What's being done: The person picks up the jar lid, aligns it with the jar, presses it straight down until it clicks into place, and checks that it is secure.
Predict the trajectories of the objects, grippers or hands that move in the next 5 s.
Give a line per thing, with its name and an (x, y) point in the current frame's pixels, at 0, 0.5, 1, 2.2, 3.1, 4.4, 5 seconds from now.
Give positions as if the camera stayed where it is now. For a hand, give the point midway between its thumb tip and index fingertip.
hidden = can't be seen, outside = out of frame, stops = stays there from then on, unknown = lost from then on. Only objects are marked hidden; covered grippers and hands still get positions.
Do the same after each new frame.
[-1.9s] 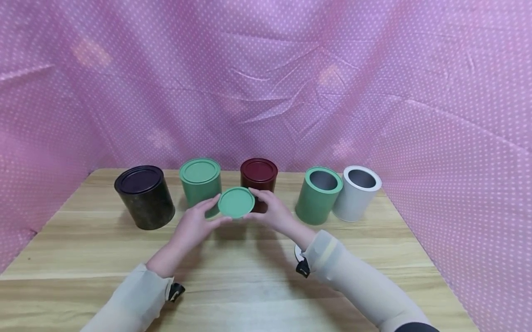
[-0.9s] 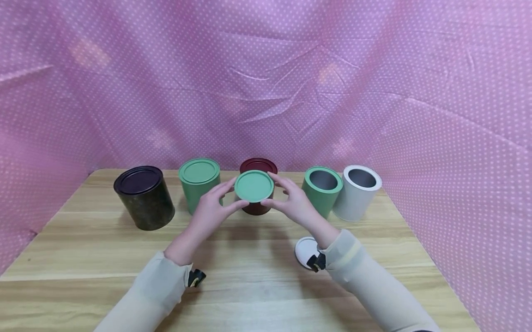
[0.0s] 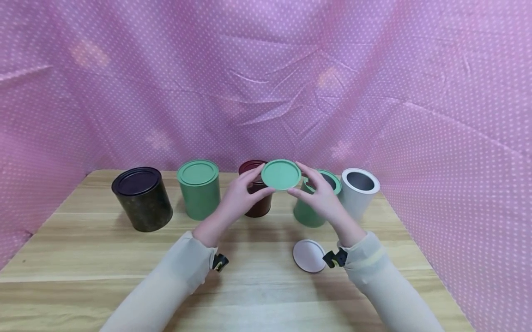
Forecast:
green jar lid: (281, 174) (301, 170) (315, 170) (327, 172) (326, 177) (320, 181) (320, 181)
left hand: (266, 176) (286, 171) (299, 169) (311, 171) (313, 174) (308, 178) (308, 179)
right hand: (288, 175) (308, 172) (322, 172) (334, 174) (333, 180) (326, 183) (324, 184)

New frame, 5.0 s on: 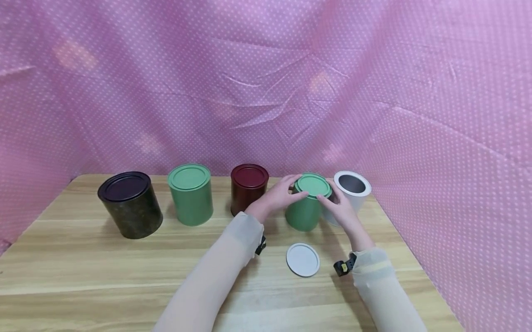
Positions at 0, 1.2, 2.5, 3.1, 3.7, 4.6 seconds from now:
right hand: (316, 187) (315, 186) (322, 185) (325, 190) (324, 204) (314, 230)

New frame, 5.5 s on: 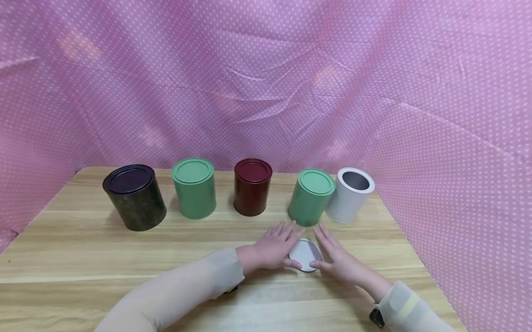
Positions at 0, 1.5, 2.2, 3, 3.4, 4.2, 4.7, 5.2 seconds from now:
white jar lid: (305, 255) (305, 255) (305, 256) (306, 252) (309, 248) (323, 235) (344, 225) (365, 210)
left hand: (301, 246) (294, 253) (293, 253) (295, 251) (299, 250) (313, 234) (334, 223) (353, 206)
right hand: (308, 245) (307, 255) (306, 255) (308, 252) (309, 249) (323, 235) (345, 226) (366, 211)

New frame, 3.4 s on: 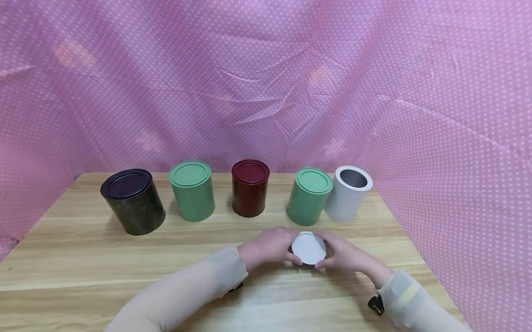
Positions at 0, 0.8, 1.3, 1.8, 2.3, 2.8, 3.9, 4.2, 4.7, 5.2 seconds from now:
white jar lid: (308, 248) (322, 235) (342, 224) (362, 208) (374, 189) (369, 174) (359, 171) (357, 171) (354, 175) (353, 176)
left hand: (298, 251) (312, 234) (332, 223) (351, 204) (359, 187) (355, 173) (347, 173) (345, 175) (341, 178) (341, 177)
right hand: (309, 249) (322, 235) (344, 224) (364, 209) (374, 190) (370, 176) (361, 172) (359, 173) (355, 175) (355, 177)

